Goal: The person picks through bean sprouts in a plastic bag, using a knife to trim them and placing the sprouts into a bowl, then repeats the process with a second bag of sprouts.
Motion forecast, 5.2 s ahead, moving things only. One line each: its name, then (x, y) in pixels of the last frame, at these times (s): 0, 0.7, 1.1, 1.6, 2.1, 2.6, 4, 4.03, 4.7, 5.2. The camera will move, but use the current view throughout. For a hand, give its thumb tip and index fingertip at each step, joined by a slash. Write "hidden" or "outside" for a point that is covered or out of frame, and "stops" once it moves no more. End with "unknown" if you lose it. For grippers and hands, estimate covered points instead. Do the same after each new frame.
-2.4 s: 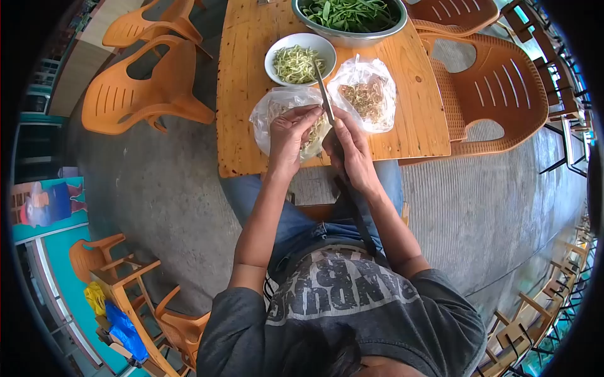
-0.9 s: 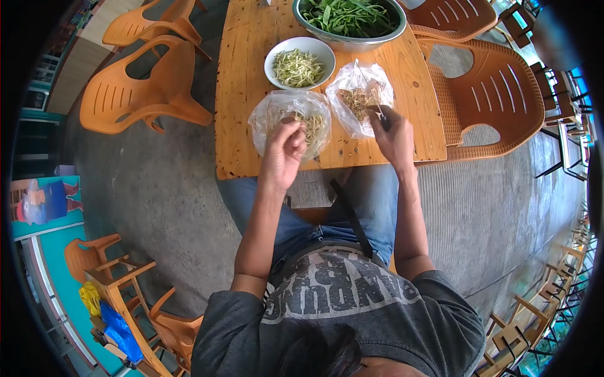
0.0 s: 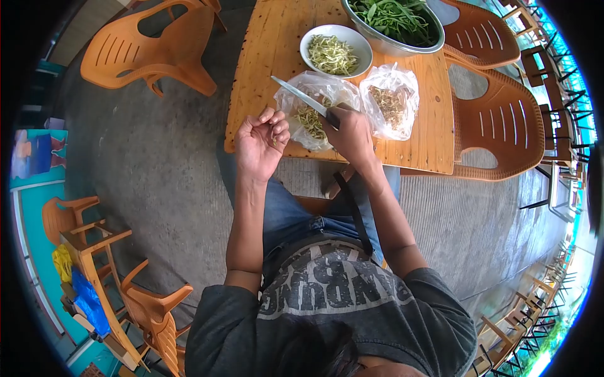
kitchen knife with black handle: (310, 102) (363, 95) (392, 108) (399, 125) (384, 129) (396, 112) (321, 99) (321, 99) (341, 102) (343, 115)
small handful of bean sprouts: (271, 132) (303, 133) (342, 138) (360, 123) (356, 125) (357, 154) (286, 143) (286, 143) (285, 132) (280, 125)
left hand: (259, 115)/(260, 124) (301, 110)/(313, 108) (348, 114)/(355, 113) (378, 119)/(378, 121) (377, 129)/(376, 126) (369, 141)/(377, 143) (300, 140)/(291, 136) (300, 141)/(290, 138) (298, 134)/(292, 131) (291, 123)/(287, 120)
right hand: (325, 121)/(330, 118) (343, 106)/(342, 103) (362, 121)/(363, 116) (406, 130)/(385, 126) (392, 136)/(385, 124) (395, 119)/(401, 121) (334, 120)/(341, 119) (334, 120)/(341, 119) (342, 119)/(350, 124) (337, 124)/(344, 128)

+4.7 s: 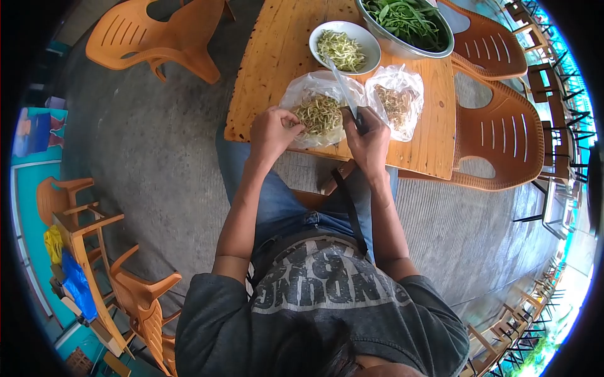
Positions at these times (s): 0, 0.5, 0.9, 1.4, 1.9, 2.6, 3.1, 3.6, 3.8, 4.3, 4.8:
kitchen knife with black handle: (346, 97) (347, 110) (288, 100) (332, 82) (352, 95) (318, 117) (323, 96) (300, 95) (312, 88) (331, 92) (333, 103)
small handful of bean sprouts: (287, 123) (282, 116) (265, 120) (268, 116) (303, 113) (293, 120) (269, 120) (269, 124) (268, 121) (293, 116) (293, 112)
left hand: (300, 127)/(295, 123) (294, 115)/(290, 112) (278, 118)/(277, 113) (292, 105)/(295, 108) (329, 111)/(327, 109) (316, 122)/(315, 120) (272, 107)/(281, 104) (275, 105)/(282, 105) (286, 108)/(290, 110) (318, 116)/(315, 113) (315, 109)/(316, 108)
right hand: (346, 115)/(354, 120) (341, 119)/(347, 124) (299, 119)/(305, 114) (317, 98)/(316, 100) (338, 102)/(330, 107) (328, 128)/(322, 117) (331, 116)/(338, 116) (308, 118)/(320, 116) (315, 116)/(322, 111) (326, 110)/(329, 113) (342, 110)/(324, 111)

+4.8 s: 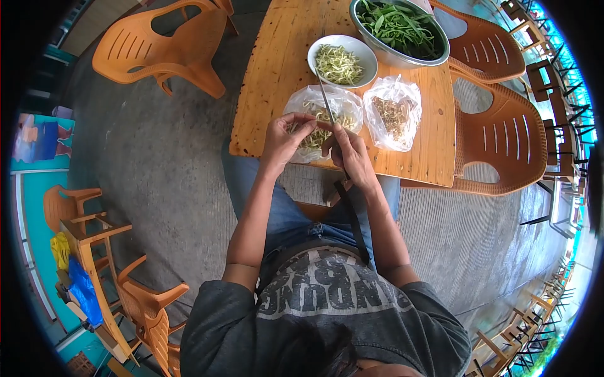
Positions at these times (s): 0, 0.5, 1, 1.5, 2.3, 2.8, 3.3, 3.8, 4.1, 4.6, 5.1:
kitchen knife with black handle: (331, 117) (318, 130) (332, 126) (292, 93) (323, 97) (335, 95) (345, 113) (345, 120) (357, 131) (372, 140) (401, 116)
small handful of bean sprouts: (293, 127) (294, 130) (289, 127) (282, 130) (292, 122) (293, 125) (289, 127) (298, 131) (325, 126) (344, 125) (303, 144)
left hand: (314, 124)/(315, 122) (314, 126)/(314, 126) (296, 120)/(300, 115) (283, 116)/(293, 115) (313, 116)/(314, 116) (309, 117)/(310, 118) (310, 118)/(312, 122) (311, 123)/(314, 125) (340, 127)/(341, 128) (360, 135)/(361, 133) (314, 133)/(316, 133)
right hand: (339, 124)/(322, 125) (327, 135)/(320, 121) (323, 126)/(329, 132) (313, 110)/(314, 104) (321, 122)/(322, 124) (328, 121)/(327, 122) (330, 121)/(334, 121) (356, 124)/(333, 120) (370, 134)/(349, 125) (380, 145)/(367, 132) (398, 129)/(408, 128)

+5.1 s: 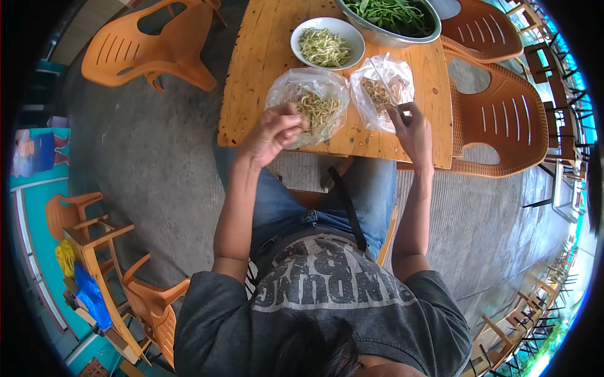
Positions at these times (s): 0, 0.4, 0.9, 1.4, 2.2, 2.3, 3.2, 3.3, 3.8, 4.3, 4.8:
kitchen knife with black handle: (391, 95) (383, 91) (289, 89) (314, 87) (312, 97) (302, 101) (293, 102) (294, 101) (332, 88) (375, 103) (372, 119)
small handful of bean sprouts: (286, 130) (245, 135) (253, 129) (279, 113) (280, 109) (280, 109) (264, 117) (262, 118) (292, 120) (326, 108) (340, 108)
left hand: (297, 118)/(299, 118) (244, 121)/(243, 123) (250, 114)/(256, 118) (303, 103)/(303, 103) (300, 99)/(301, 100) (299, 99)/(301, 100) (260, 102)/(268, 102) (257, 104)/(264, 105) (304, 106)/(313, 108) (347, 101)/(350, 102) (363, 109)/(364, 111)
right hand: (389, 109)/(399, 108) (368, 101)/(372, 96) (307, 101)/(311, 96) (307, 108)/(314, 105) (321, 102)/(315, 96) (314, 107)/(307, 96) (307, 118)/(314, 112) (306, 118)/(314, 112) (316, 104)/(311, 102) (384, 105)/(369, 94) (378, 121)/(370, 106)

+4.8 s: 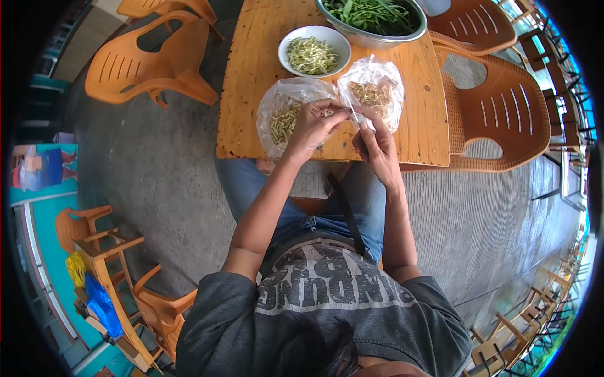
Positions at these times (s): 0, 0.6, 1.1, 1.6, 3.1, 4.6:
kitchen knife with black handle: (358, 123) (388, 91) (284, 126) (314, 107) (362, 128) (255, 104)
small handful of bean sprouts: (327, 114) (304, 188) (258, 165) (268, 151) (334, 128) (252, 152)
left hand: (348, 113)/(350, 115) (308, 177)/(313, 175) (263, 154)/(269, 151) (276, 137)/(285, 135) (355, 122)/(360, 124) (256, 141)/(263, 140)
right hand: (363, 124)/(355, 110) (384, 109)/(390, 112) (292, 141)/(304, 136) (297, 137)/(305, 129) (368, 130)/(365, 119) (272, 118)/(280, 113)

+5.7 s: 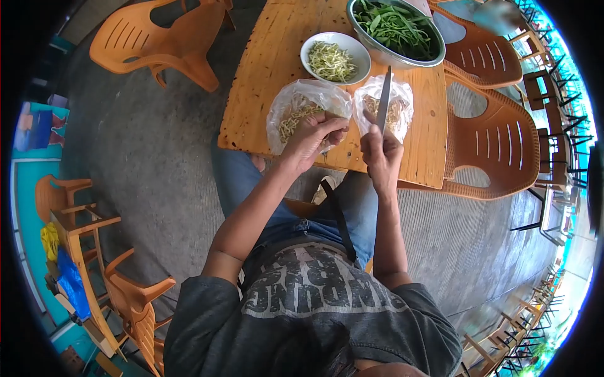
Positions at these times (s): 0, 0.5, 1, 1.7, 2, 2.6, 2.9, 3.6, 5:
kitchen knife with black handle: (381, 115) (385, 127) (384, 125) (407, 110) (306, 95) (342, 92) (360, 102) (372, 132) (271, 109)
small handful of bean sprouts: (327, 135) (357, 138) (357, 143) (283, 137) (307, 153) (296, 148) (314, 139) (341, 128) (259, 162)
left hand: (343, 121)/(345, 124) (371, 125)/(374, 125) (373, 138)/(375, 138) (292, 124)/(304, 128) (318, 140)/(326, 137) (299, 134)/(312, 131) (325, 121)/(333, 122) (364, 126)/(365, 128) (259, 152)/(262, 151)
right hand: (370, 127)/(365, 115) (389, 137)/(383, 123) (389, 137)/(381, 131) (394, 116)/(398, 114) (320, 112)/(328, 111) (328, 106)/(321, 108) (340, 114)/(334, 115) (381, 140)/(372, 124) (288, 127)/(296, 123)

